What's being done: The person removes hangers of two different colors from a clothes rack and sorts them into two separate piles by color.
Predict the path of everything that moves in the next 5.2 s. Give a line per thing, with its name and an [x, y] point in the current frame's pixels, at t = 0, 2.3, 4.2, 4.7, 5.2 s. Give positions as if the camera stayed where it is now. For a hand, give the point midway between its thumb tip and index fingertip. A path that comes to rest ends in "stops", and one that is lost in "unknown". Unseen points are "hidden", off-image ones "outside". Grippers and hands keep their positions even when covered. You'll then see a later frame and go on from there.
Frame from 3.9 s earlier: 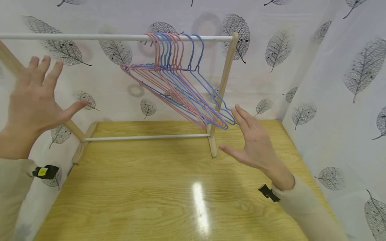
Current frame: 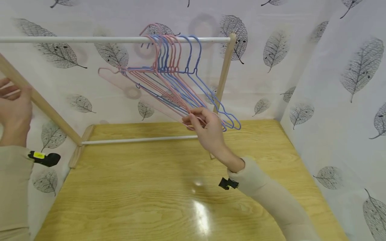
pink wire hanger: [151, 89] [124, 186] [128, 189] stops
right hand: [188, 115] [157, 183] [186, 111] [187, 105] [184, 111]

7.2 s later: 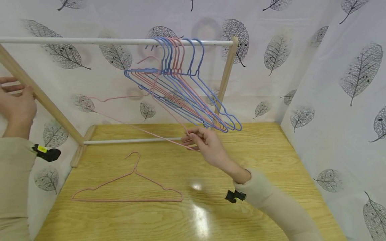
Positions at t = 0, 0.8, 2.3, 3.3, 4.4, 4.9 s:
pink wire hanger: [147, 114] [134, 167] [132, 186] stops
right hand: [186, 135] [172, 172] [164, 185] [182, 148] [201, 108] [197, 113]

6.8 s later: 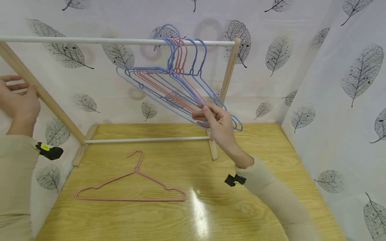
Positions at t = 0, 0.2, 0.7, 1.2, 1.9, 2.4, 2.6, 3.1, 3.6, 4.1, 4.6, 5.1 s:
blue wire hanger: [166, 89] [168, 98] [175, 139] [187, 171] [222, 173] [235, 166] [235, 167] [232, 173] stops
right hand: [200, 107] [206, 115] [215, 144] [224, 167] [254, 175] [264, 171] [263, 173] [261, 181] [266, 177] [264, 166] [250, 152] [239, 133]

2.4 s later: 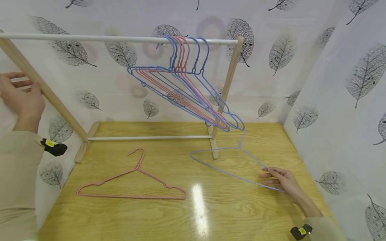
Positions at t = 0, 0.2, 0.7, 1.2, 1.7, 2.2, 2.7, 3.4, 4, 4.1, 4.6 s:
blue wire hanger: [236, 165] [236, 166] [233, 173] stops
right hand: [265, 171] [264, 173] [262, 181] [267, 177] [265, 166] [252, 152] [241, 133] [220, 112] [214, 111] [214, 111] [207, 113]

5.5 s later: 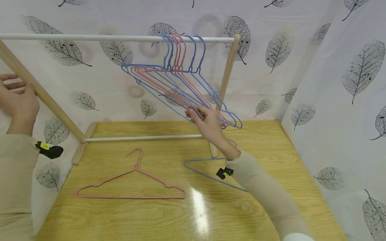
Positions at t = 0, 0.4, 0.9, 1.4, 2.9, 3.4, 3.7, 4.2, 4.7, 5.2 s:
blue wire hanger: [163, 87] [165, 87] [168, 87] [168, 82] [195, 175] [220, 164] [231, 164] [231, 167] [231, 170] [233, 173]
right hand: [188, 110] [190, 107] [194, 106] [200, 106] [229, 177] [249, 173] [257, 173] [258, 176] [259, 179] [266, 179]

